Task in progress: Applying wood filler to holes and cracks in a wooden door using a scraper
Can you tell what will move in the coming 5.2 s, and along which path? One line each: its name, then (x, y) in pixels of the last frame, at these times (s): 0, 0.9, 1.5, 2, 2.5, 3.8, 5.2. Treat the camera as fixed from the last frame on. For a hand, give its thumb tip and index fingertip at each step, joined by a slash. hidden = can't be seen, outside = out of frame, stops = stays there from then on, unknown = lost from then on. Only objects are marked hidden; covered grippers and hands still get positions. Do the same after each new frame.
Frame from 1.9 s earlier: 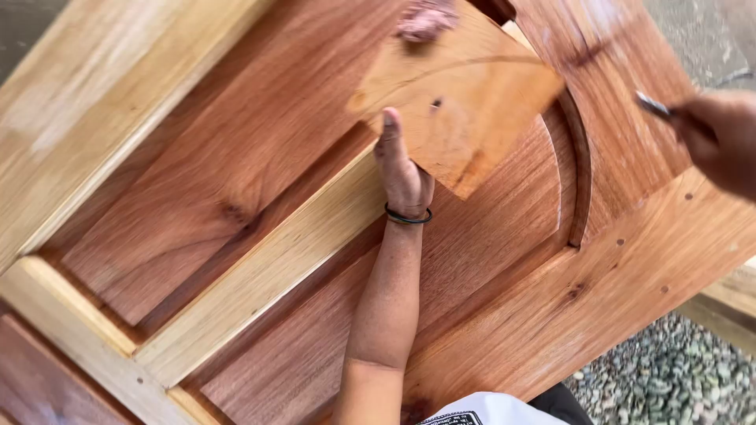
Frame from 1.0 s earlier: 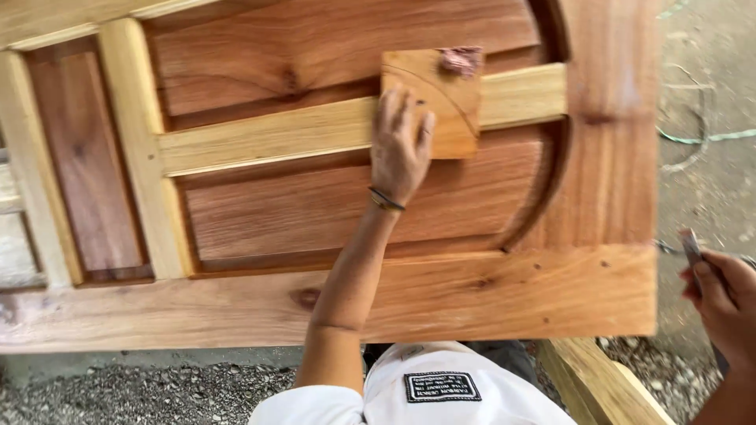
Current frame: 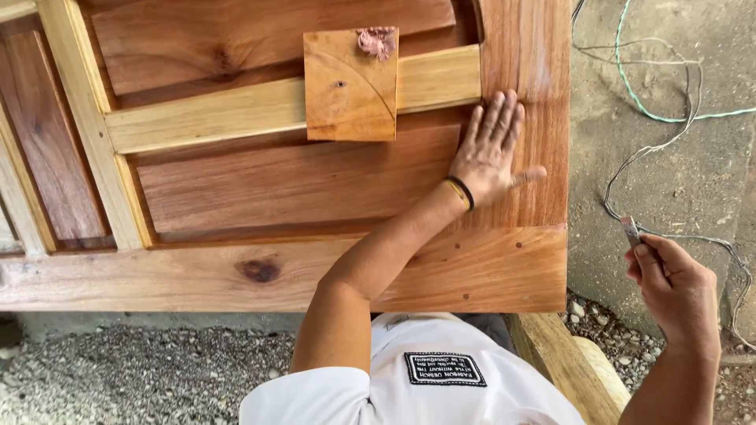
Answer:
chisel scraper with dark blue handle: (650, 277) (624, 283) (577, 283) (483, 338) (484, 359) (536, 339) (574, 356)
left hand: (544, 173)/(519, 104) (503, 250)/(474, 200) (352, 266)/(318, 239) (239, 273)/(204, 259) (396, 291)/(392, 251) (431, 267)/(429, 236) (433, 264)/(429, 231)
right hand: (640, 252)/(633, 240) (610, 249)/(604, 238) (556, 247)/(552, 240) (486, 307)/(478, 300) (499, 329)/(493, 322) (544, 310)/(547, 296) (545, 320)/(545, 310)

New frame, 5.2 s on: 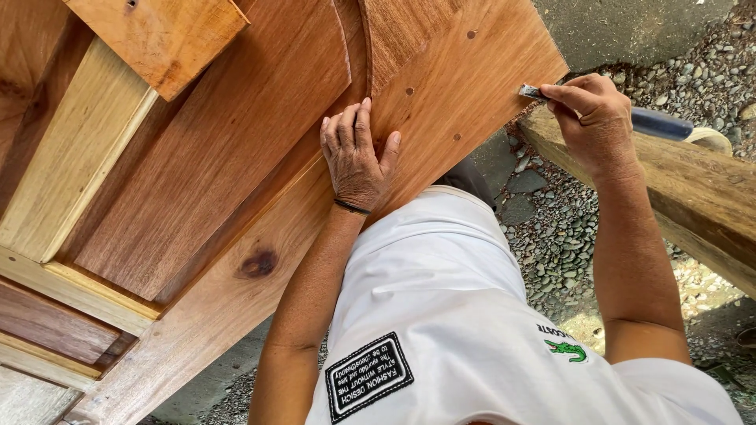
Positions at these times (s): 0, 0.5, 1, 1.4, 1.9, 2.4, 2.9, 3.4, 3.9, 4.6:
chisel scraper with dark blue handle: (605, 111) (620, 88) (630, 57) (623, 87) (572, 142) (558, 161) (538, 160) (534, 181) (522, 162) (536, 162)
right hand: (551, 100)/(544, 88) (555, 88)/(541, 84) (553, 79)/(537, 84) (554, 92)/(540, 85) (540, 115)/(537, 111) (537, 117)/(536, 109) (526, 118)/(529, 114) (516, 130)/(517, 123) (521, 107)/(525, 99) (520, 110)/(522, 102)

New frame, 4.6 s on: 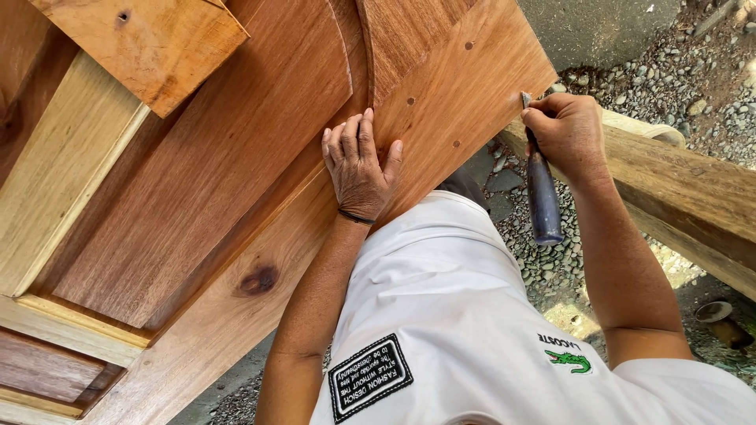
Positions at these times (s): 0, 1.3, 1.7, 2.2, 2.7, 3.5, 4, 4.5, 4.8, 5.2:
chisel scraper with dark blue handle: (536, 165) (522, 100) (523, 104) (520, 104) (514, 114) (486, 123) (494, 126) (483, 125) (494, 135) (497, 113)
right hand: (519, 117)/(520, 109) (494, 67)/(491, 47) (492, 68)/(486, 54) (490, 67)/(487, 54) (489, 69)/(490, 78) (473, 67)/(478, 67) (478, 73)/(481, 82) (474, 77)/(473, 66) (472, 83)/(472, 74) (484, 54)/(482, 68)

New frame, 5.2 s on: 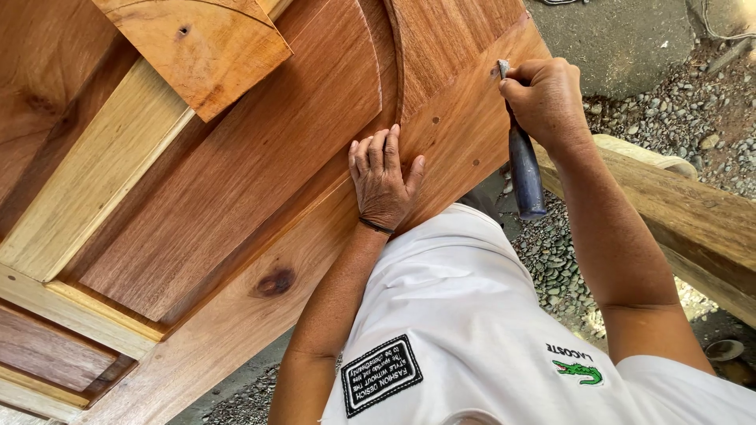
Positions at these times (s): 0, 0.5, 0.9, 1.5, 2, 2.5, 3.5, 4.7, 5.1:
square wooden board with pink filler: (195, 35) (195, 35) (195, 35) (195, 35) (195, 35) (195, 35) (195, 35) (282, 115) (336, 205)
chisel scraper with dark blue handle: (517, 136) (536, 124) (532, 138) (540, 137) (544, 170) (590, 210) (604, 217) (520, 233) (427, 237)
left hand: (421, 156)/(395, 129) (420, 155)/(393, 126) (419, 155)/(393, 128) (419, 156)/(393, 128) (441, 159)/(444, 125) (506, 89)/(502, 25) (468, 109)/(436, 47) (271, 159)/(245, 141) (311, 240)/(283, 205)
right hand: (508, 80)/(505, 93) (513, 81)/(505, 82) (499, 100)/(495, 104) (506, 99)/(501, 106) (503, 126)/(499, 121) (558, 157)/(550, 152) (570, 166)/(560, 158) (494, 192)/(483, 175) (396, 201)/(389, 181)

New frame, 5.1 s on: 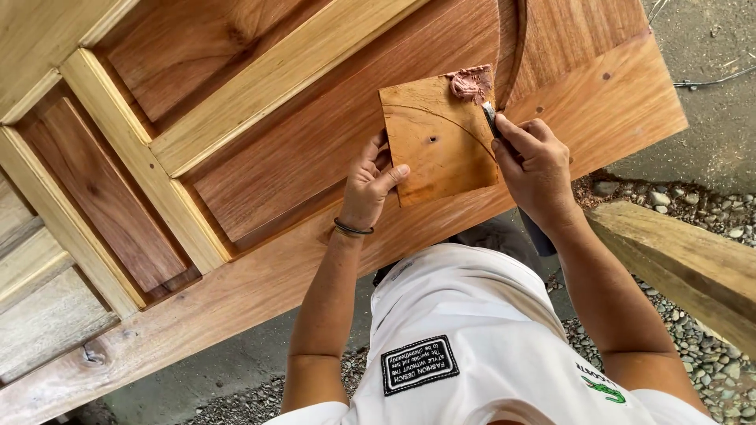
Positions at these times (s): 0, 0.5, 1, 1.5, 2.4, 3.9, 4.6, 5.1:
square wooden board with pink filler: (439, 136) (436, 145) (429, 145) (395, 140) (398, 145) stops
chisel scraper with dark blue handle: (517, 181) (503, 187) (535, 228) (583, 236) (618, 213) (612, 212) (597, 229) (613, 216)
left hand: (408, 164)/(394, 127) (404, 174)/(390, 135) (399, 174)/(385, 137) (364, 153)/(356, 124) (366, 156)/(363, 130) stops
right hand: (496, 141)/(496, 117) (483, 147)/(482, 127) (502, 178)/(494, 161) (581, 194)/(583, 181) (582, 180)/(583, 166) (582, 179)/(577, 172) (574, 185)/(567, 190) (585, 174)/(580, 180)

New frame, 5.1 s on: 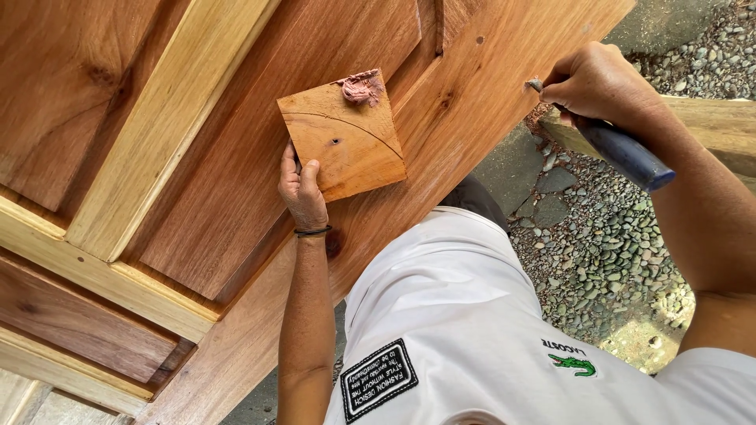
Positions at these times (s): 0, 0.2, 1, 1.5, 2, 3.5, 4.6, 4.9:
chisel scraper with dark blue handle: (593, 131) (598, 138) (550, 81) (564, 64) outside outside outside (605, 42)
right hand: (551, 96)/(547, 103) (549, 111)/(548, 120) (500, 60)/(490, 46) (505, 53)/(495, 46) (530, 23)/(504, 24) (537, 24)/(518, 23) (535, 14)/(525, 15) (532, 30)/(524, 30)

